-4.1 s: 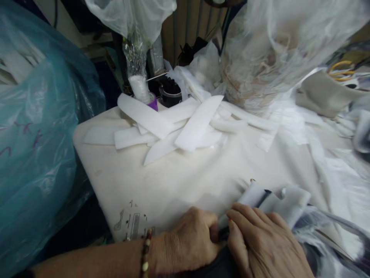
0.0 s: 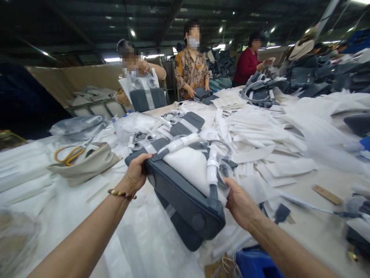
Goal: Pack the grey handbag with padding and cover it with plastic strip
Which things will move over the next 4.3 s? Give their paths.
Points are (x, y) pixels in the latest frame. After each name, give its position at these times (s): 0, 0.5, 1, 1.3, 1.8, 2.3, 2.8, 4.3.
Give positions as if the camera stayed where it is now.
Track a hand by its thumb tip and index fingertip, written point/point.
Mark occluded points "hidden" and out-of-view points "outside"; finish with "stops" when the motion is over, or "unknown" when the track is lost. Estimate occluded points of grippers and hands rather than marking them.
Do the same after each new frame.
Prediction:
grey handbag with white padding: (180, 184) outside hidden hidden hidden hidden hidden hidden
right hand: (219, 178)/(213, 178) outside unknown

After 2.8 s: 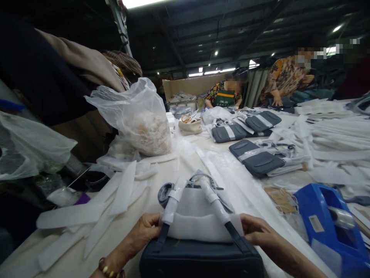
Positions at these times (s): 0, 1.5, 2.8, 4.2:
grey handbag with white padding: (199, 238) (203, 247) (200, 239) (200, 240)
left hand: (170, 230)/(168, 232) outside/(170, 234) (178, 228)/(174, 228) (179, 199)/(185, 195)
right hand: (246, 240)/(227, 228) (239, 237)/(231, 246) (221, 229)/(227, 229) (221, 227)/(227, 229)

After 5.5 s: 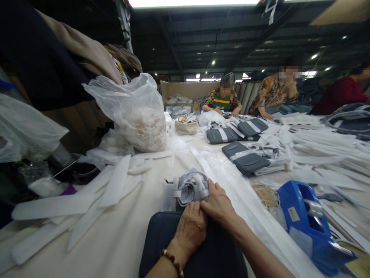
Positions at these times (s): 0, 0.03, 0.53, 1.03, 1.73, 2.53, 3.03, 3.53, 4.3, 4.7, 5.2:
grey handbag with white padding: (193, 232) (192, 232) (187, 231) (186, 230) (184, 211) (187, 200) (188, 202) (185, 205) (188, 212) (186, 205) (188, 211)
left hand: (200, 213)/(205, 211) (200, 212)/(205, 211) (205, 210)/(204, 196) (194, 209)/(197, 193) (180, 204)/(184, 197) (179, 180)/(181, 177) unknown
right hand: (205, 200)/(208, 181) (205, 200)/(207, 181) (214, 194)/(218, 178) (210, 192)/(208, 193) (182, 156)/(177, 155) (167, 176)/(166, 174) (161, 181)/(159, 179) (162, 179)/(162, 173) (157, 183)/(158, 179) (164, 171)/(166, 168) (179, 156)/(178, 159)

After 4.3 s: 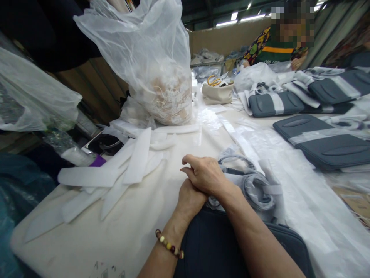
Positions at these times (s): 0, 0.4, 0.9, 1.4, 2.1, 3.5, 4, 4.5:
grey handbag with white padding: (237, 228) (237, 227) (229, 221) (227, 226) (220, 215) (224, 213) (219, 193) (219, 193)
left hand: (205, 186)/(206, 187) (209, 193)/(207, 193) (208, 180)/(199, 178) (241, 195)/(246, 187) (284, 196)/(273, 175) (251, 186)/(257, 182) (243, 169)/(243, 172) (224, 169)/(227, 167)
right hand: (184, 169)/(184, 163) (193, 154)/(195, 150) (224, 135)/(221, 140) (267, 231)/(257, 225) (256, 163)/(268, 170) (284, 195)/(282, 180) (256, 260)/(264, 233) unknown

